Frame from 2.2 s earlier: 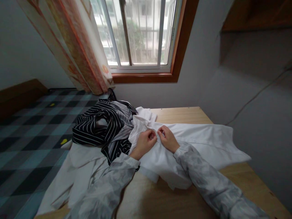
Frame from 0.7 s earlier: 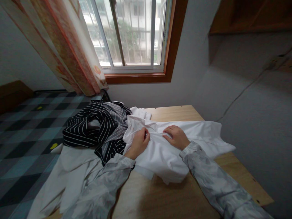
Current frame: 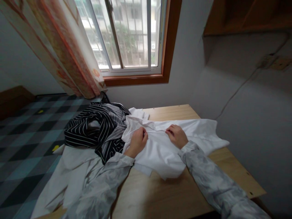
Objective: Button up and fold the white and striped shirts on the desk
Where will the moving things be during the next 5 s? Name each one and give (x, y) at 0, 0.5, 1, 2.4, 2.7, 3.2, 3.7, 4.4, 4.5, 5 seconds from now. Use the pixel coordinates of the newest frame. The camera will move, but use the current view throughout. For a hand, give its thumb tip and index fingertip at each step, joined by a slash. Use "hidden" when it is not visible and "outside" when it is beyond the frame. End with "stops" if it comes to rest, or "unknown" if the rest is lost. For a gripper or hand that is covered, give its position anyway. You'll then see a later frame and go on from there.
white button-up shirt: (164, 144) (163, 143) (164, 143) (163, 142) (162, 140) (159, 140) (158, 140) stops
left hand: (146, 133)/(146, 135) (148, 132)/(150, 133) (164, 137)/(164, 140) (156, 137)/(155, 137) (173, 140)/(169, 142) (173, 137)/(173, 140) (172, 138)/(171, 139) (171, 142)/(170, 143) (172, 144)/(171, 144) (170, 135)/(170, 136)
right hand: (166, 132)/(166, 134) (166, 131)/(167, 134) (164, 133)/(165, 135) (172, 134)/(173, 136) (174, 133)/(176, 135) (174, 134)/(174, 136) (184, 132)/(184, 131) (184, 137)/(185, 137) (185, 136)/(184, 136) (187, 135)/(188, 136)

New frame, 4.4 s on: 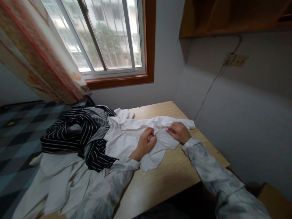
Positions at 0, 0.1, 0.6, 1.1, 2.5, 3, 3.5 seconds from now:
left hand: (154, 137)/(153, 138) (155, 138)/(154, 139) (154, 131)/(154, 132) (166, 131)/(166, 132) (166, 138)/(168, 136) (172, 138)/(171, 139) (156, 141)/(157, 138)
right hand: (167, 131)/(168, 131) (167, 130)/(167, 130) (169, 128)/(170, 130) (167, 130)/(167, 130) (175, 135)/(176, 135) (186, 122)/(186, 124) (185, 123)/(184, 119)

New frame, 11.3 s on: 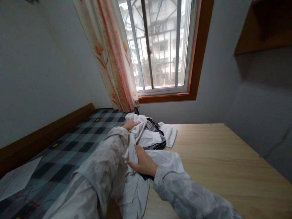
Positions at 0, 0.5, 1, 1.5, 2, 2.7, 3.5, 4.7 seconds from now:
right hand: (129, 164)/(130, 148) (140, 169)/(137, 163) (153, 175)/(151, 156) (164, 194)/(157, 169) (206, 160)/(199, 156) (209, 158)/(204, 147) unknown

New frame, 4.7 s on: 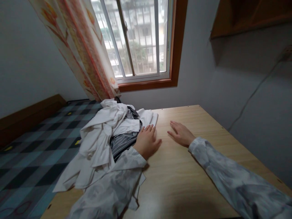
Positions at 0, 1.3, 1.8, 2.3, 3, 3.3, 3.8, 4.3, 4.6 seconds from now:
white button-up shirt: (100, 134) (143, 126) (173, 138) (171, 140) (167, 143) (166, 142) (167, 145) (167, 143) (168, 146)
left hand: (162, 140)/(158, 128) (112, 112)/(115, 116) (134, 128)/(132, 131) (158, 128)/(154, 120) (153, 123)/(150, 129) (160, 124)/(157, 115) (157, 123)/(160, 123) (160, 118)/(157, 127) (161, 126)/(159, 127)
right hand: (168, 132)/(168, 123) (179, 95)/(179, 100) (210, 117)/(214, 117) unknown

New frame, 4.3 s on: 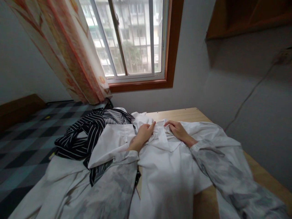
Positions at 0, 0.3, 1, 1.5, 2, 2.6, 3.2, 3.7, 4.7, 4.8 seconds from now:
left hand: (156, 124)/(153, 134) (158, 133)/(155, 134) (158, 129)/(158, 131) (162, 129)/(160, 131) (160, 128)/(159, 129) (159, 126)/(156, 130) (159, 126)/(157, 129) stops
right hand: (170, 126)/(164, 127) (166, 131)/(164, 130) (160, 127)/(160, 127) (161, 126)/(163, 123) (161, 126)/(164, 128) (158, 129)/(161, 128) (159, 128)/(160, 127) (159, 128)/(160, 127) (161, 125)/(161, 125) (161, 125)/(160, 124)

